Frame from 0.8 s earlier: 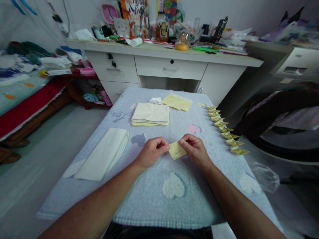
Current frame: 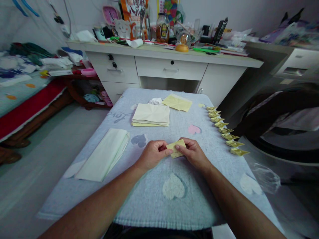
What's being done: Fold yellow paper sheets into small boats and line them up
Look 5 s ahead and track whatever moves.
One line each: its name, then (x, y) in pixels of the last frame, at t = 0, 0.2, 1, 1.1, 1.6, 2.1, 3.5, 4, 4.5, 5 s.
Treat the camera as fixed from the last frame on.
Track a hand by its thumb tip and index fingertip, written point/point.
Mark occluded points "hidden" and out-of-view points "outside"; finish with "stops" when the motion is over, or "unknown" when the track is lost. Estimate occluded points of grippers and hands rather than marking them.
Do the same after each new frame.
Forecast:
small folded yellow paper: (176, 148) (176, 149) (170, 153) (169, 150) (169, 149) (169, 145) (171, 151) (169, 155) (170, 150) (169, 154)
left hand: (173, 150)/(166, 154) (172, 149)/(169, 153) (171, 145)/(170, 146) (168, 142)/(168, 144) (170, 144)/(169, 146) (167, 138)/(166, 144) (163, 151)/(168, 152) (167, 162)/(167, 155) (169, 153)/(169, 154) (169, 162)/(170, 157)
right hand: (176, 147)/(178, 150) (176, 147)/(179, 151) (171, 148)/(175, 156) (173, 147)/(176, 154) (173, 146)/(176, 150) (168, 155)/(171, 158) (179, 151)/(175, 149) (173, 165)/(170, 155) (174, 156)/(173, 155) (175, 162)/(173, 157)

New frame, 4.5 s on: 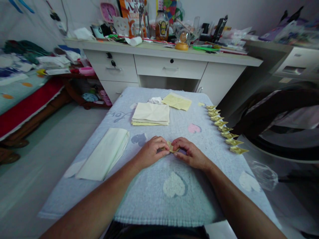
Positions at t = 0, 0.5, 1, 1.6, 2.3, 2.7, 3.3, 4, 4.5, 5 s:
left hand: (169, 152)/(170, 152) (169, 161)/(170, 155) (169, 161)/(170, 156) (166, 157)/(169, 155) (166, 154)/(167, 154) (165, 151)/(163, 153) (163, 149)/(162, 151) stops
right hand: (174, 155)/(173, 153) (175, 160)/(173, 156) (173, 162)/(171, 157) (173, 159)/(172, 157) (174, 153)/(172, 153) (173, 151)/(173, 151) (172, 146)/(175, 149) (175, 148)/(176, 151) (174, 148)/(176, 150) (168, 148)/(173, 148)

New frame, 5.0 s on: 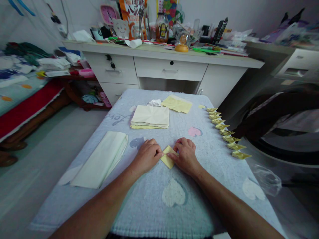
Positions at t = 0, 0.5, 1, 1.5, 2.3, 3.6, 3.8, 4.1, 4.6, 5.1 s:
left hand: (162, 154)/(161, 156) (160, 153)/(160, 156) (159, 153)/(159, 157) (159, 153)/(160, 157) (164, 153)/(170, 150) (163, 153)/(170, 149) (160, 154)/(169, 150) (158, 152)/(169, 151) (167, 153)/(167, 149) (164, 153)/(167, 144)
right hand: (168, 153)/(173, 152) (169, 150)/(174, 154) (170, 150)/(174, 154) (170, 150)/(174, 154) (170, 149)/(174, 153) (169, 152)/(174, 140) (168, 152)/(173, 137) (168, 152)/(173, 136) (168, 152)/(173, 135) (180, 151)/(181, 133)

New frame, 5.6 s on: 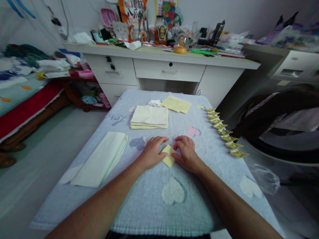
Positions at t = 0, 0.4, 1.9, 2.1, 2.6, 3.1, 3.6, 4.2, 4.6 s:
small folded yellow paper: (168, 156) (171, 144) (170, 152) (170, 153) (170, 151) stops
left hand: (165, 153)/(170, 141) (168, 146)/(165, 144) (165, 153)/(170, 152) (163, 156)/(169, 155) (164, 157)/(164, 158) (163, 153)/(163, 156) (162, 153)/(161, 156) (163, 152)/(161, 155) (169, 154)/(174, 153)
right hand: (173, 154)/(174, 150) (173, 150)/(176, 140) (180, 153)/(172, 151) (179, 155)/(172, 154) (178, 155)/(177, 156) (176, 152)/(176, 153) (175, 150)/(177, 152) stops

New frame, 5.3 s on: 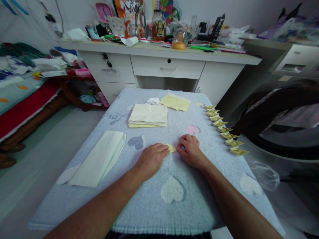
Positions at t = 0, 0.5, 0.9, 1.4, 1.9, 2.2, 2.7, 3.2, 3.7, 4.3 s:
left hand: (166, 155)/(173, 152) (167, 155)/(174, 152) (167, 155)/(172, 153) (168, 156)/(172, 153) (167, 156)/(171, 153) (167, 156)/(171, 154) (164, 150)/(166, 150) (161, 148)/(162, 149) (158, 147)/(159, 149) (161, 152)/(159, 150)
right hand: (177, 147)/(178, 149) (174, 149)/(176, 147) (173, 149)/(174, 146) (171, 149)/(174, 145) (175, 147)/(174, 145) (179, 144)/(177, 144) (171, 151)/(170, 153) (169, 150)/(170, 151) (167, 151)/(170, 151) (166, 150)/(169, 150)

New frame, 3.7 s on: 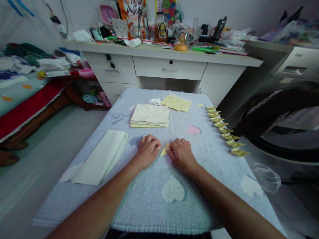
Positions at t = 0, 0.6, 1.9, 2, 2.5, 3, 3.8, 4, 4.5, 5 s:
small folded yellow paper: (166, 149) (166, 149) (171, 149) stops
left hand: (159, 147)/(161, 149) (162, 152)/(160, 150) (162, 157)/(173, 152) (166, 157)/(174, 153) (170, 153)/(171, 154) (171, 154)/(171, 154) (170, 157)/(174, 154) (169, 156)/(173, 153) (169, 155)/(173, 152) (170, 154)/(176, 150)
right hand: (168, 151)/(171, 151) (167, 150)/(171, 150) (177, 152)/(176, 148) (177, 151)/(176, 148) (176, 150)/(176, 149) (177, 148)/(177, 149) (177, 146)/(177, 147) (177, 146)/(178, 147) (175, 149)/(178, 147) (178, 147)/(177, 146)

